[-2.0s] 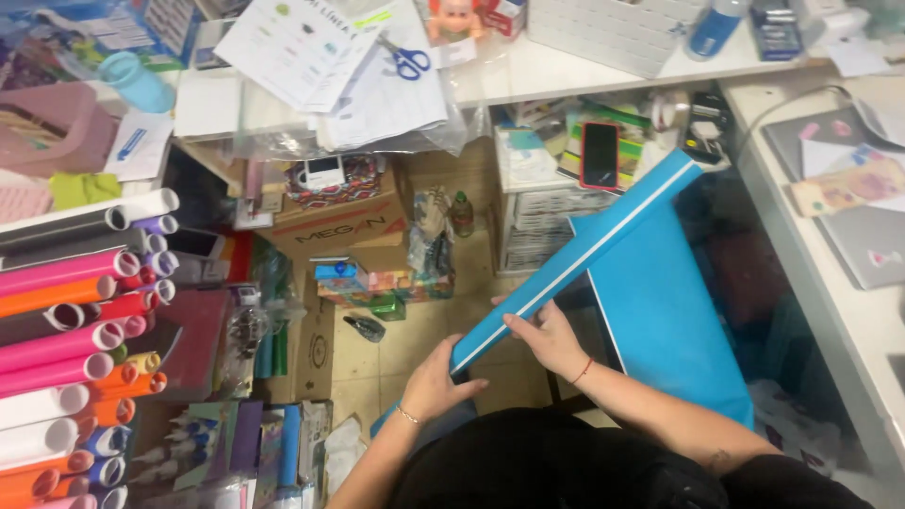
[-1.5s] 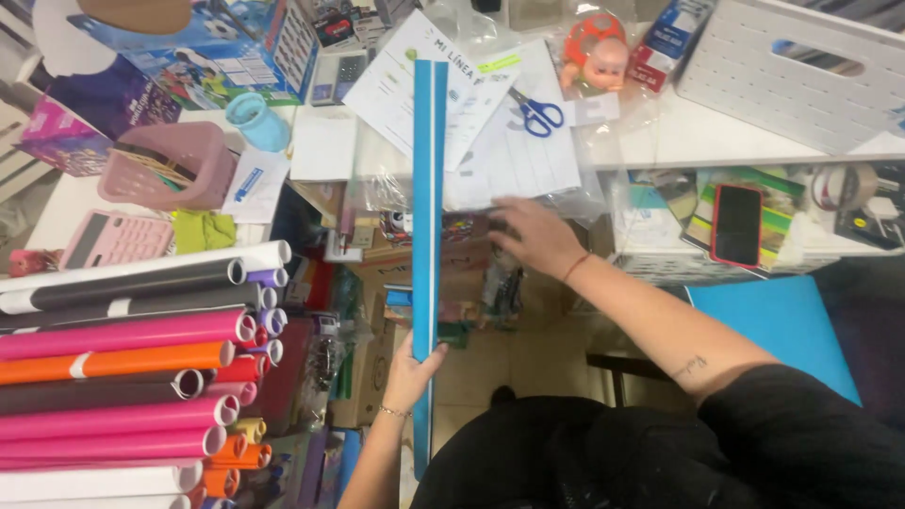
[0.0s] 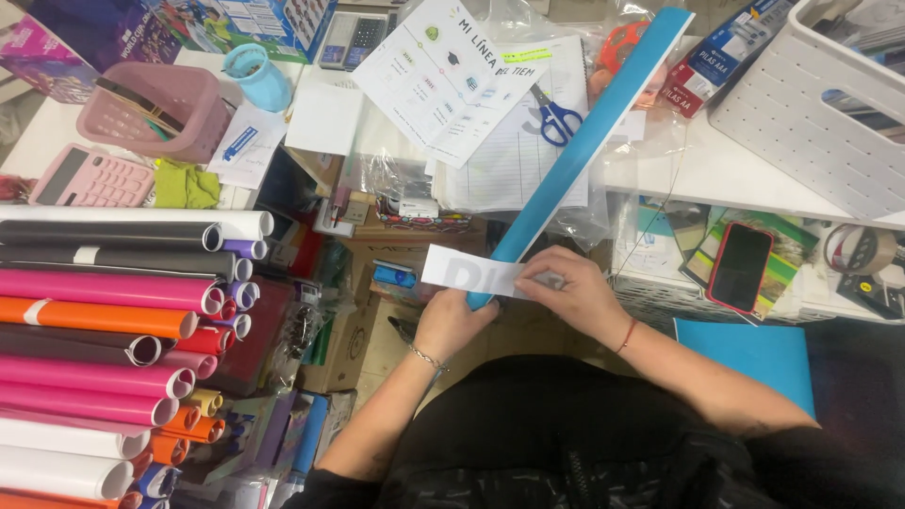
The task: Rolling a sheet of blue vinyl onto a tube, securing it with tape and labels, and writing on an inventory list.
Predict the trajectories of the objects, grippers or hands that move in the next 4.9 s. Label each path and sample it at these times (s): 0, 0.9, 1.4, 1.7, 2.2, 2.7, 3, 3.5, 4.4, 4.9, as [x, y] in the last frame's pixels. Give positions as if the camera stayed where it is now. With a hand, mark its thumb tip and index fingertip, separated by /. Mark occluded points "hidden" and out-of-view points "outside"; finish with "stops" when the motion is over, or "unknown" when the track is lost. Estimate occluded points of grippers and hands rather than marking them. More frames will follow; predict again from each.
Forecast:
blue vinyl roll: [526, 229] [532, 226] [523, 236] [517, 249] [522, 240] [517, 237] [511, 241] [514, 240] [513, 238] [519, 247]
white paper strip: [481, 274] [524, 270] [521, 272] [515, 272] [511, 266] [505, 278] [498, 285] [503, 281] [502, 279] [498, 287]
left hand: [496, 305]/[483, 286] [490, 292]/[477, 273] [483, 292]/[476, 253] [481, 293]/[476, 244] [484, 294]/[495, 244] [496, 298]/[487, 259] [487, 312]/[498, 281] [501, 304]/[510, 279] [502, 287]/[504, 274] [492, 293]/[505, 302]
right hand: [522, 287]/[523, 279] [544, 279]/[538, 273] [525, 271]/[524, 268] [514, 260]/[520, 263] [518, 251]/[516, 246] [508, 281]/[513, 272] [516, 289]/[522, 285] [512, 283]/[522, 280] [516, 277]/[519, 272] [516, 290]/[521, 283]

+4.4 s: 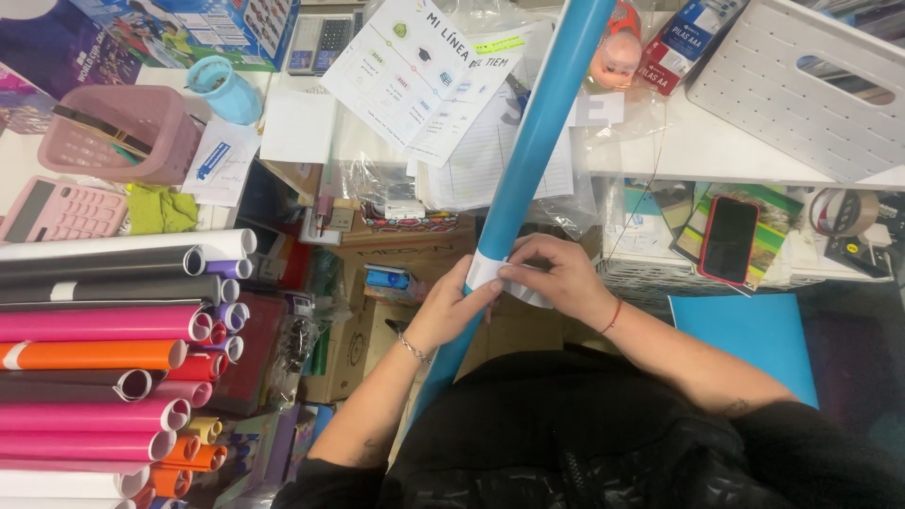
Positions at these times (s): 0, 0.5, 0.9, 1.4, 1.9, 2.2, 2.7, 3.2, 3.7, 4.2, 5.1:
blue vinyl roll: [502, 233] [509, 242] [507, 236] [524, 233] [547, 240] [575, 242] [615, 235] [599, 192] [568, 189] [557, 183] [557, 189]
white paper strip: [495, 276] [492, 285] [495, 278] [509, 267] [524, 277] [548, 269] [575, 259] [571, 224] [541, 222] stops
piece of clear tape: hidden hidden hidden hidden hidden hidden hidden hidden [698, 193] [552, 238] [540, 226]
left hand: [496, 285]/[496, 271] [486, 291]/[500, 299] [493, 283]/[495, 269] [498, 271]/[506, 271] [506, 265]/[530, 278] [538, 273]/[544, 273] [572, 274]/[581, 261] [573, 237]/[569, 228] [544, 235]/[537, 225] [542, 227]/[536, 220] [549, 229]/[536, 208]
right hand: [509, 273]/[511, 267] [510, 286]/[515, 278] [508, 271]/[513, 267] [517, 270]/[524, 267] [535, 280]/[542, 282] [555, 273]/[569, 280] [588, 264]/[590, 242] [692, 199]/[715, 190] [714, 180]/[705, 182] [566, 244]/[572, 237] [546, 227]/[556, 230]

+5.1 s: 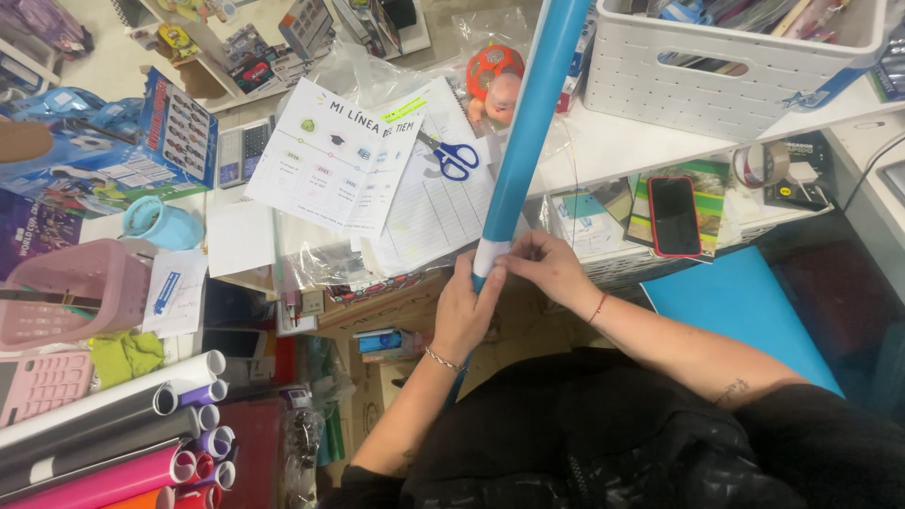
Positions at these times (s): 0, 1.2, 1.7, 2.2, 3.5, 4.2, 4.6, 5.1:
blue vinyl roll: [499, 226] [493, 247] [484, 246] [441, 247] [333, 351] outside outside outside
white paper strip: [489, 257] [481, 282] [473, 286] [435, 280] [344, 391] outside outside outside
piece of clear tape: [496, 263] [485, 292] [475, 297] hidden hidden hidden hidden hidden
left hand: [500, 268]/[484, 250] [461, 263]/[492, 296] [459, 265]/[487, 314] [432, 284]/[445, 272] [351, 399]/[398, 384] outside outside outside
right hand: [502, 263]/[513, 262] [514, 299]/[481, 236] [495, 290]/[489, 275] [469, 289]/[472, 274] [382, 359]/[360, 357] outside outside outside

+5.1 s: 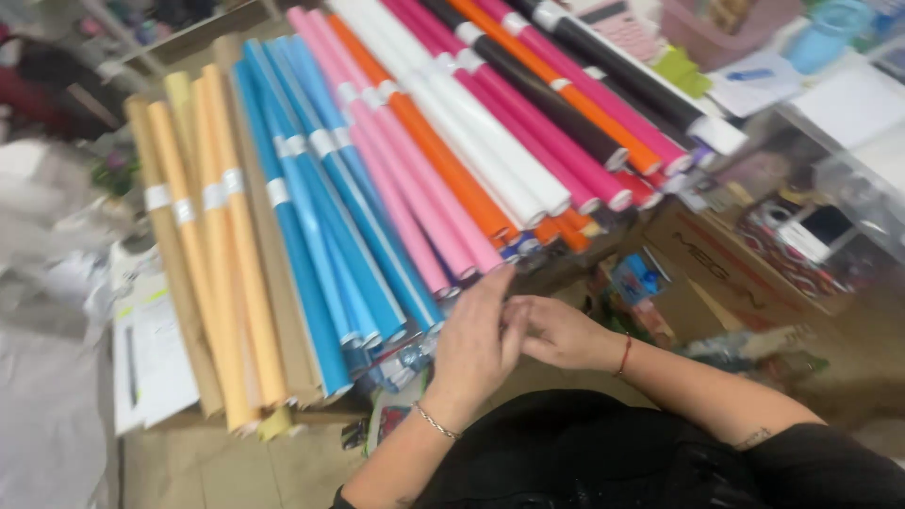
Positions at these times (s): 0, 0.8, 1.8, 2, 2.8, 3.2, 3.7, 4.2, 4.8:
left hand: [521, 309]/[501, 264] outside outside outside outside outside outside outside outside
right hand: [511, 338]/[499, 323] outside outside outside outside outside outside outside outside

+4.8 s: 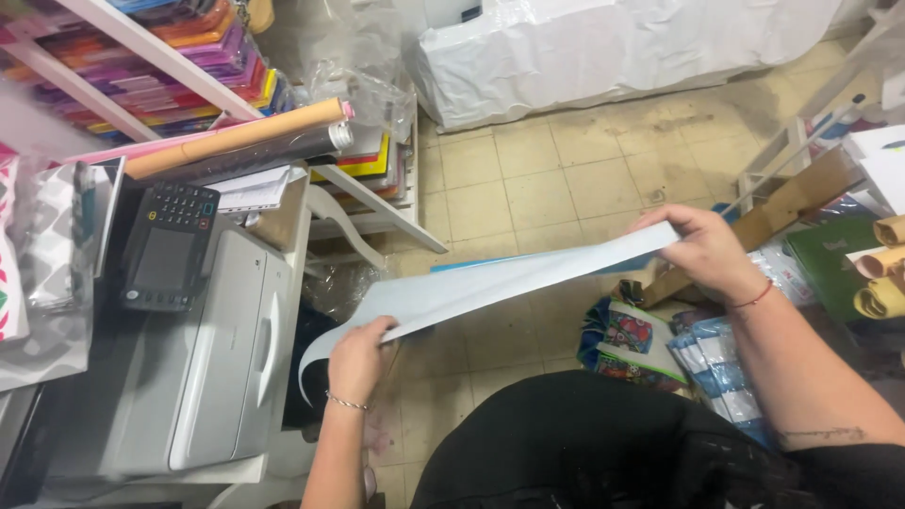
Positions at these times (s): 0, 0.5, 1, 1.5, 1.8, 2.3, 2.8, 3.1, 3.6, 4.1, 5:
loose blue vinyl sheet: [495, 283] [601, 262] [608, 268] [651, 349] [681, 382] [672, 382] [591, 355] [571, 353] [501, 350] [496, 335] [595, 383]
left hand: [387, 343]/[392, 324] [304, 297]/[305, 288] [285, 240]/[291, 242] [587, 389]/[584, 305] [590, 420]/[617, 354] [587, 373]/[583, 364] [539, 351]/[510, 334] [518, 339]/[488, 322] [471, 317]/[447, 320] [451, 304]/[433, 310] [511, 411]/[512, 398]
right hand: [644, 245]/[633, 231] [867, 183]/[856, 186] outside [888, 345]/[877, 324] outside [787, 391]/[836, 333] [703, 340]/[701, 311] [723, 334]/[717, 296] [720, 346]/[707, 309] [711, 320]/[712, 329] [674, 409]/[668, 376]

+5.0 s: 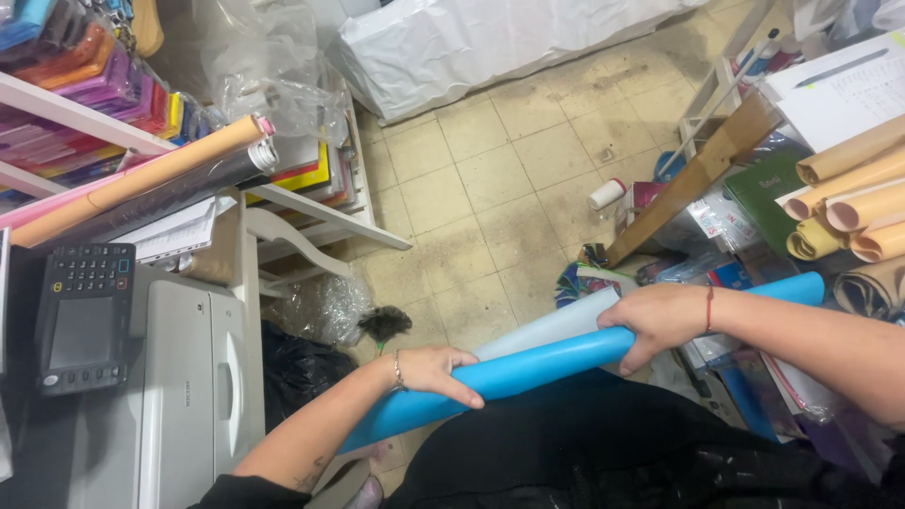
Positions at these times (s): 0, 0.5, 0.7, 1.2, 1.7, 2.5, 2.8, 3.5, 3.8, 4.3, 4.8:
loose blue vinyl sheet: [552, 363] [560, 351] [569, 372] [565, 355] [553, 357] [528, 348] [508, 358] [516, 354] [516, 350] [504, 365] [500, 366]
left hand: [476, 408]/[478, 391] [358, 398]/[364, 375] [423, 412]/[449, 362] [483, 408]/[502, 388] [394, 415]/[410, 390] [436, 406]/[455, 376] [442, 419]/[461, 405] [462, 391]/[460, 355] [456, 414]/[459, 387] [455, 390]/[454, 374] [456, 391]/[450, 372]
right hand: [628, 374]/[620, 342] [720, 361]/[692, 346] [710, 382]/[686, 379] [634, 365]/[597, 320] [680, 359]/[649, 352] [688, 297]/[656, 270] [558, 354]/[537, 331] [616, 355]/[593, 352] [596, 340]/[581, 312] [609, 351]/[595, 331] [607, 355]/[578, 340]

